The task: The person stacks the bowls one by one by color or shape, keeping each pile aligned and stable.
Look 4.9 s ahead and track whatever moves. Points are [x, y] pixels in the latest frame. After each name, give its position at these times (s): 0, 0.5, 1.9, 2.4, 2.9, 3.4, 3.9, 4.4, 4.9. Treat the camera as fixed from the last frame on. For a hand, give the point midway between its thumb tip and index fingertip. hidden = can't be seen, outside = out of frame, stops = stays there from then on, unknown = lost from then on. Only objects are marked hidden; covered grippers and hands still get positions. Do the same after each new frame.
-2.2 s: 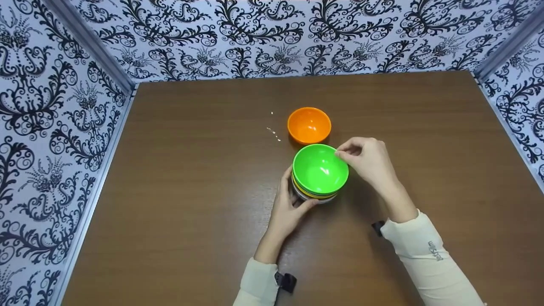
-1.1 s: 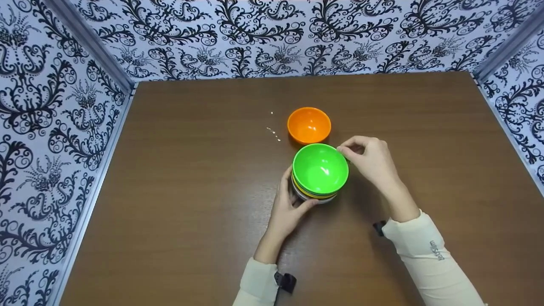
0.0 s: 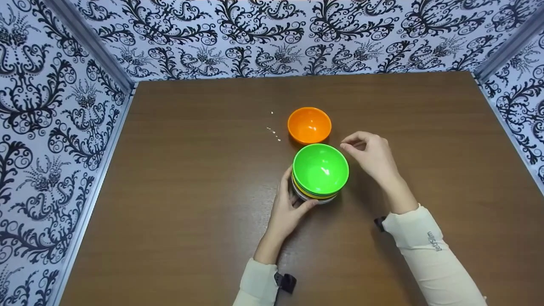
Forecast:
right hand: [344, 147] [343, 144] [337, 139] [331, 135] [330, 131] [327, 131] [326, 132] [326, 132] [333, 129]

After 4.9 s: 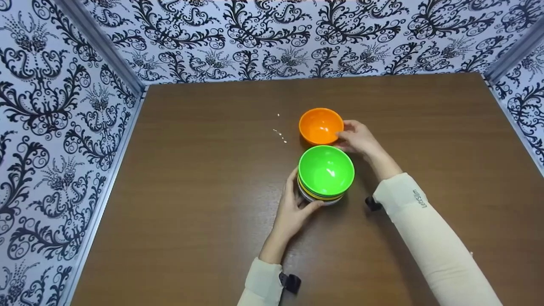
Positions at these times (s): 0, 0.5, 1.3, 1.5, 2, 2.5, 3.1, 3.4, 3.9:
orange plastic bowl: [321, 127] [327, 120] [332, 119] [333, 121] [328, 135] [324, 140] [328, 147] [329, 154] [330, 162]
left hand: [313, 185] [313, 185] [300, 151] [303, 148] [311, 151] [308, 152] [311, 158] [314, 163] [314, 170]
right hand: [339, 131] [348, 124] [355, 121] [355, 124] [349, 135] [349, 147] [351, 156] [352, 163] [352, 171]

